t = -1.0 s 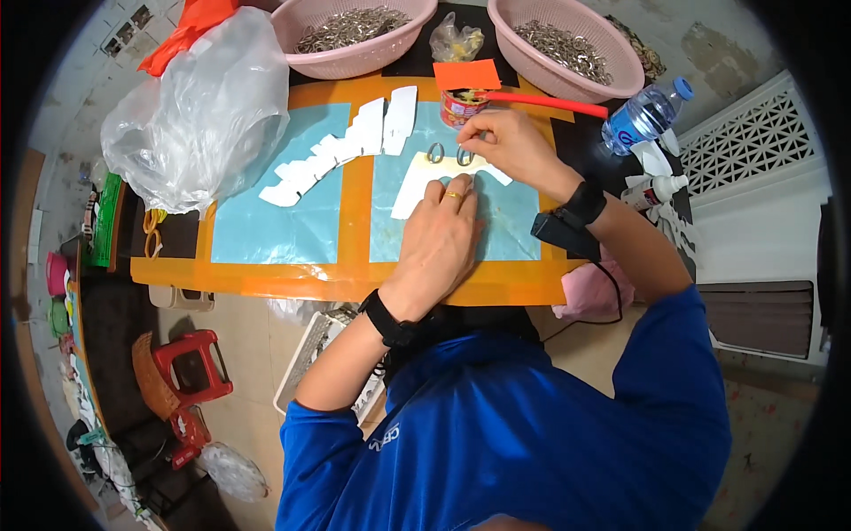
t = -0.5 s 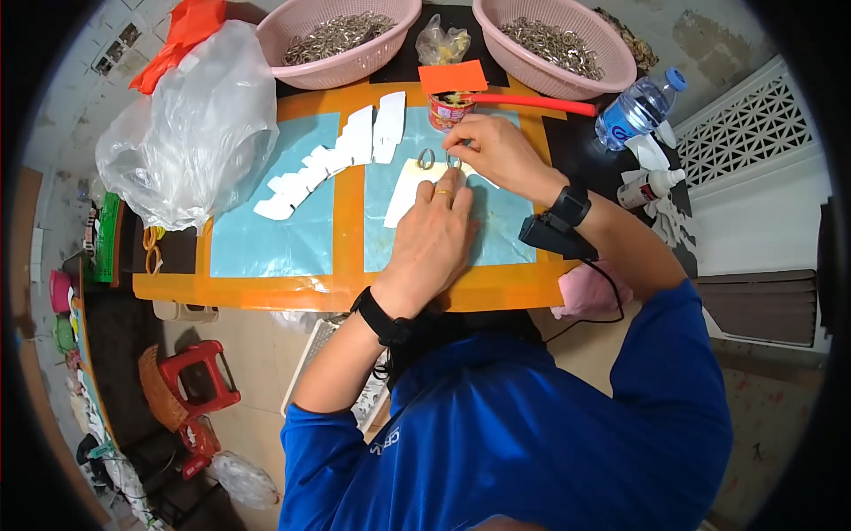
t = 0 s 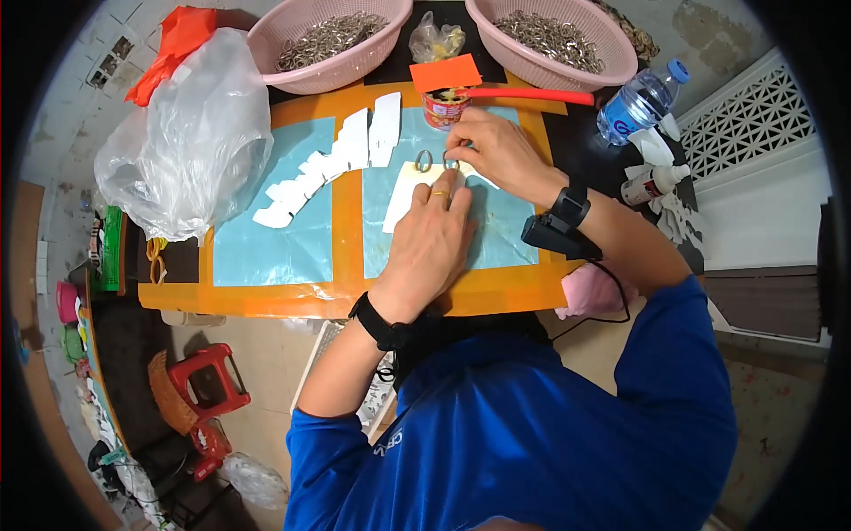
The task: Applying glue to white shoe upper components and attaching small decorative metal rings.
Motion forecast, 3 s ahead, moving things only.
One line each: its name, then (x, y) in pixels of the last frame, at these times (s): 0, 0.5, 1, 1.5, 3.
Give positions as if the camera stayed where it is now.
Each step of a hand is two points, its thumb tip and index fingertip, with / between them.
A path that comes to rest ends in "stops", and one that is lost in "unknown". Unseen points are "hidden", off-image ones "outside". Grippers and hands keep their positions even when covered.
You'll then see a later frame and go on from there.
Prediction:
left hand: (467, 226)/(464, 190) (466, 223)/(461, 187) (444, 186)/(438, 173) (433, 167)/(428, 157) (371, 215)/(366, 199)

